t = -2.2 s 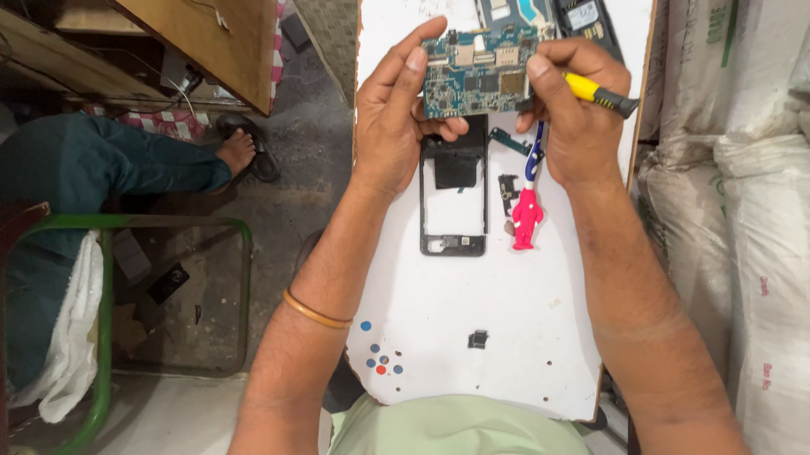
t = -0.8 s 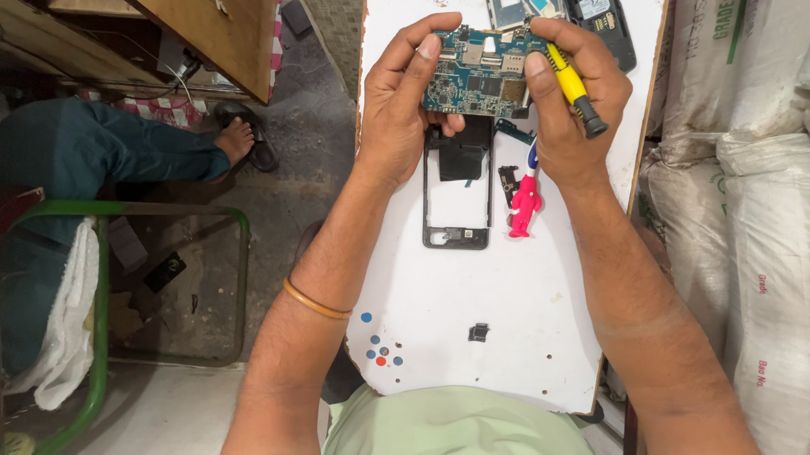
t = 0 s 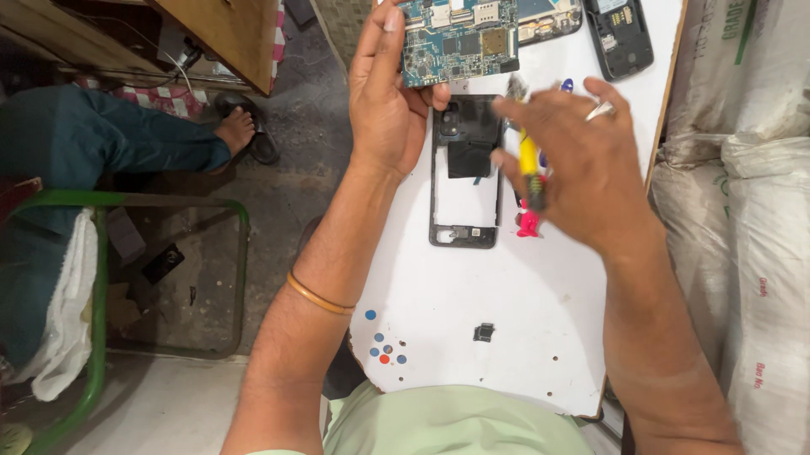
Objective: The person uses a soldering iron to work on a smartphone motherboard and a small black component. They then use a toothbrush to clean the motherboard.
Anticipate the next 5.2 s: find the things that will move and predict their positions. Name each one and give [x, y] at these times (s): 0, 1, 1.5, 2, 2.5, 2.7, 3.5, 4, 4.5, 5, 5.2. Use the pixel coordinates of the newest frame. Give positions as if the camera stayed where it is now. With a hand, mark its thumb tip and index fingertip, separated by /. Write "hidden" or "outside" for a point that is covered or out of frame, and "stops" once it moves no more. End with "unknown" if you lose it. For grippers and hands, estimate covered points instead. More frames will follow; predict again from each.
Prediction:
blue-green smartphone motherboard: [459, 40] [512, 78] [541, 165] [512, 113] [500, 85] [498, 80] [498, 86] [463, 105] [461, 117] [467, 131] [476, 135]
yellow and black screwdriver: [529, 157] [471, 187] stops
pink and blue toothbrush: [544, 162] [544, 162] [544, 162] [544, 162] [544, 162] [559, 123] [530, 141] [544, 150] [489, 159] [501, 167] [504, 163]
left hand: [390, 26]/[414, 1] [477, 41]/[500, 29] [507, 132]/[524, 124] [474, 101]/[485, 74] [452, 70]/[469, 37] [450, 73]/[465, 39] [465, 86]/[465, 48] [460, 82]/[462, 64] [436, 67]/[472, 91] [448, 68]/[475, 103] [456, 73]/[480, 108]
right hand: [506, 152]/[501, 105] [613, 237]/[618, 211] [588, 207]/[600, 178] [591, 201]/[608, 169] [508, 210]/[532, 172] [533, 184]/[548, 167] [551, 185]/[555, 161] [556, 183]/[563, 156] [530, 183]/[529, 173] [554, 169]/[558, 167] [552, 167]/[560, 170]

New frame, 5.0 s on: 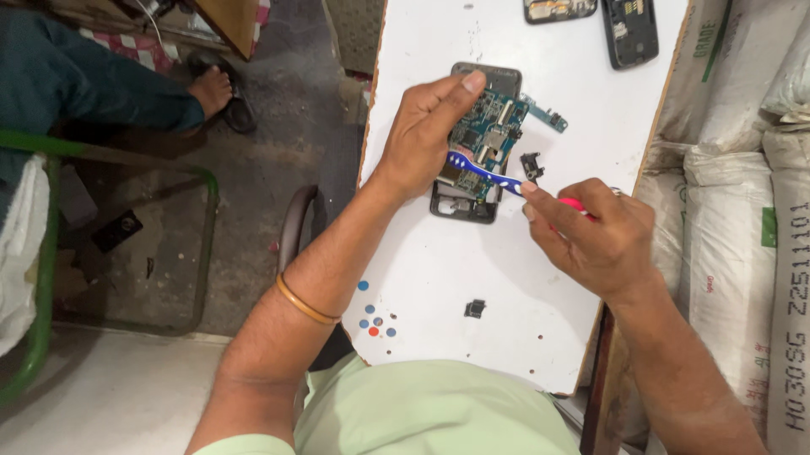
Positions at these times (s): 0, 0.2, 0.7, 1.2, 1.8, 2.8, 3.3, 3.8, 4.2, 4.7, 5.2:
blue-green smartphone motherboard: [483, 142] [489, 144] [510, 144] [506, 137] [499, 144] [489, 132] [493, 141] [495, 139] [493, 145] [495, 151] [496, 143]
pink and blue toothbrush: [521, 188] [524, 184] [585, 146] [547, 174] [561, 159] [521, 218] [565, 232] [558, 192] [554, 192] [576, 183] [560, 203]
left hand: [474, 76]/[494, 113] [479, 80]/[495, 117] [503, 87]/[533, 100] [486, 83]/[528, 96] [476, 94]/[489, 137] [467, 90]/[486, 126] [473, 93]/[477, 136] [472, 91]/[487, 128] [478, 96]/[484, 138] [485, 98]/[475, 143] [476, 92]/[483, 137]
right hand: [559, 184]/[564, 184] [557, 182]/[565, 187] [585, 187]/[592, 166] [532, 207]/[539, 183] [557, 189]/[565, 172] [532, 239]/[536, 216] [567, 248]/[574, 228] [563, 216]/[573, 193] [566, 212]/[577, 191] [587, 203]/[598, 185] [565, 224]/[576, 204]

